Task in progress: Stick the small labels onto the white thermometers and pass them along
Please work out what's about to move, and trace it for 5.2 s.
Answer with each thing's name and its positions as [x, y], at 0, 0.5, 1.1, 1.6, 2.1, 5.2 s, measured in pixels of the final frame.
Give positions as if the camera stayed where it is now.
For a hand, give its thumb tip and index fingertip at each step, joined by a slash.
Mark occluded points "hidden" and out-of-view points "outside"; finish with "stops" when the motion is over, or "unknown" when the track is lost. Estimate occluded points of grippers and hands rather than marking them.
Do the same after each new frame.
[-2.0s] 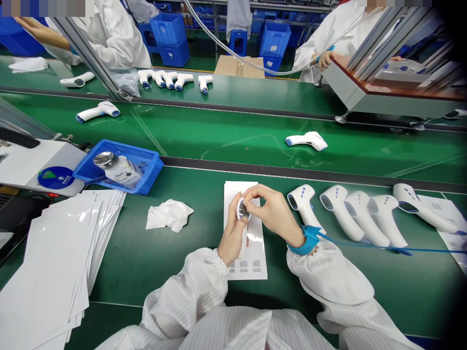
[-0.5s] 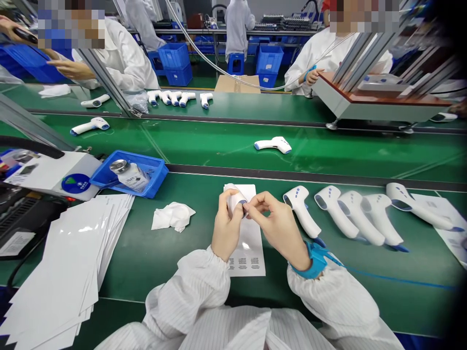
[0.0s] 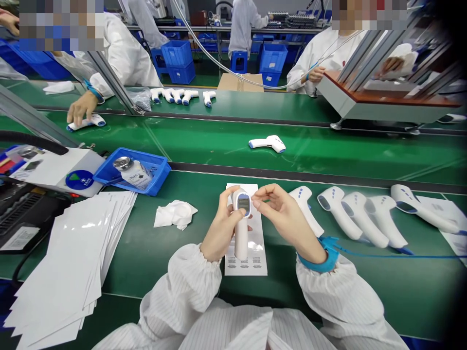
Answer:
white and blue thermometer: [242, 222] [242, 223] [239, 216] [242, 142] [163, 136] [163, 136]
white and blue thermometer: [268, 143] [268, 143] [268, 143] [268, 143] [222, 133] outside
left hand: [246, 207]/[238, 189] [254, 237]/[246, 195] [252, 237]/[244, 196] [237, 205]/[227, 185] [210, 203]/[208, 194] [280, 183]/[283, 186]
right hand: [254, 202]/[255, 196] [248, 197]/[243, 198] [248, 197]/[239, 196] [257, 174]/[260, 172] [229, 142]/[232, 138] [416, 138]/[410, 142]

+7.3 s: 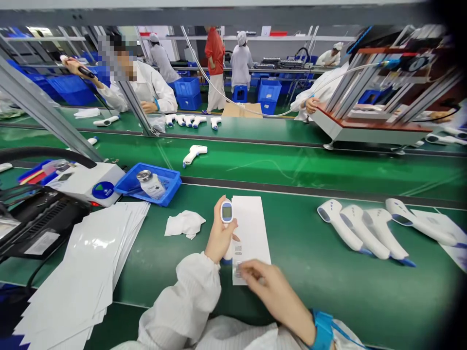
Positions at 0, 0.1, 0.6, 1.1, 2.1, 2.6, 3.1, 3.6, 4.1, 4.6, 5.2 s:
white and blue thermometer: [227, 224] [224, 226] [229, 234] [231, 229] [247, 240] [248, 239] [248, 240] [247, 240] [245, 235] [245, 212] [246, 211]
left hand: [239, 219]/[225, 197] [237, 221]/[224, 200] [239, 226]/[229, 208] [243, 226]/[232, 206] [256, 240]/[246, 213] [257, 239]/[244, 212] [249, 235]/[241, 216] [248, 235]/[242, 216] [245, 219]/[245, 215] [245, 219]/[244, 211] [245, 218]/[244, 211]
right hand: [243, 274]/[237, 266] [249, 258]/[242, 254] [240, 244]/[236, 247] [245, 276]/[247, 280] [253, 220]/[253, 223] [253, 220]/[252, 223] [252, 220]/[251, 223] [251, 220]/[250, 222] [253, 213]/[249, 217] [254, 222]/[257, 224] [253, 227]/[255, 224]

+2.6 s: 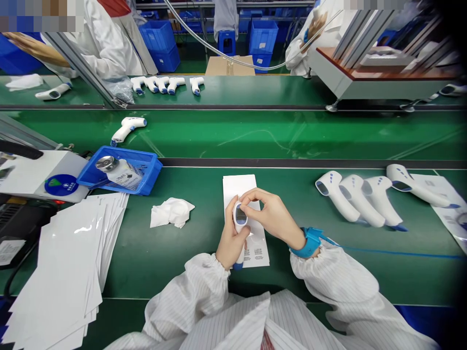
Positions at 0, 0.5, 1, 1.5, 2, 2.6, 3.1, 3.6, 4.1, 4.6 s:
white and blue thermometer: [240, 227] [240, 229] [239, 229] [235, 230] [232, 207] [231, 208] [242, 236] [242, 211] [218, 121] [201, 124]
white and blue thermometer: hidden hidden [311, 122] [311, 122] [311, 122] [311, 122] [311, 122] [311, 122] [311, 122] [290, 107]
left hand: [250, 224]/[235, 195] [241, 221]/[233, 199] [241, 220]/[233, 199] [236, 205]/[236, 199] [235, 206]/[234, 196] [236, 207]/[233, 197] [251, 225]/[237, 192] [248, 236]/[232, 189] [214, 194]/[204, 182] unknown
right hand: [245, 205]/[244, 209] [244, 206]/[243, 209] [243, 205]/[242, 208] [245, 198]/[240, 202] [245, 211]/[249, 212] [244, 216]/[247, 212] [242, 213]/[243, 198] [233, 219]/[235, 195] [221, 140]/[228, 134] [267, 129]/[271, 128]

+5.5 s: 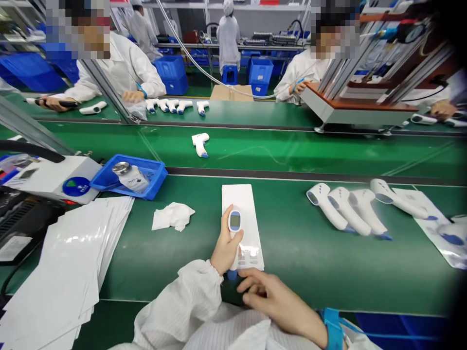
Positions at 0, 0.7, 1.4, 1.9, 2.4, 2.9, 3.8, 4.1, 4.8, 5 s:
white and blue thermometer: [234, 234] [234, 233] [231, 227] [232, 226] [232, 226] [233, 229] [233, 224] [234, 228] [228, 206] [230, 203]
left hand: [242, 228]/[231, 205] [242, 228]/[230, 206] [243, 227]/[232, 206] [243, 227]/[232, 205] [243, 228]/[233, 205] [236, 226]/[228, 208] [242, 242]/[231, 207] [242, 241]/[230, 207] [242, 215]/[217, 175] [232, 196]/[219, 175]
right hand: [244, 291]/[236, 276] [254, 251]/[250, 253] [238, 222]/[239, 224] [239, 214]/[239, 217] [238, 213]/[239, 217] [238, 213]/[238, 216] [234, 227]/[232, 209] [237, 209]/[235, 211] [233, 237]/[226, 204] [225, 239]/[225, 206]

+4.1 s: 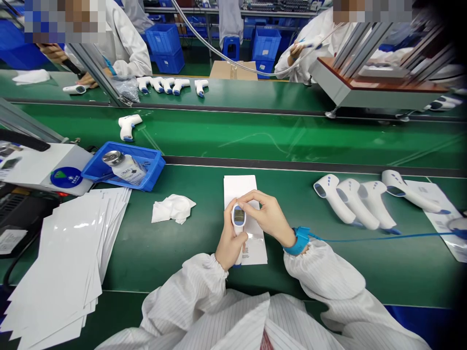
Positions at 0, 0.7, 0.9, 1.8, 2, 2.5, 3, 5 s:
white and blue thermometer: [239, 225] [235, 204] [236, 200] [228, 124] stops
white and blue thermometer: hidden [312, 112] [312, 112] [273, 132] [228, 200] [230, 237] [232, 234] [238, 233]
left hand: [246, 236]/[233, 200] [250, 215]/[221, 168] [238, 192]/[222, 167] [206, 182]/[202, 177] [234, 195]/[225, 175] [239, 226]/[226, 207] [238, 225]/[226, 205] [241, 225]/[235, 204]
right hand: [241, 203]/[239, 206] [239, 239]/[230, 200] [229, 238]/[229, 201] [279, 139]/[281, 131] [242, 189]/[238, 166] [249, 250]/[246, 248] [246, 245]/[244, 248] [244, 213]/[242, 215]

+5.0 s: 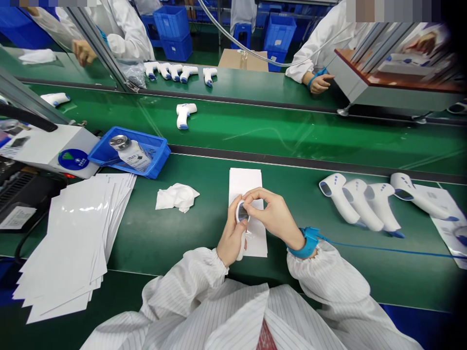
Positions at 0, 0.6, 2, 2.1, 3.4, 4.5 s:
white and blue thermometer: [242, 224] [241, 224] [240, 224] [241, 224] [229, 121] [229, 121]
white and blue thermometer: [339, 196] [339, 196] [339, 196] [339, 196] [333, 189] [222, 221]
left hand: [244, 217]/[238, 196] [244, 217]/[238, 197] [250, 216]/[240, 191] [251, 231]/[244, 193] [240, 202]/[239, 193] [234, 214]/[221, 193]
right hand: [248, 205]/[246, 207] [248, 205]/[247, 207] [245, 210]/[251, 195] [242, 209]/[244, 198] [333, 197]/[353, 188] [240, 238]/[234, 237]

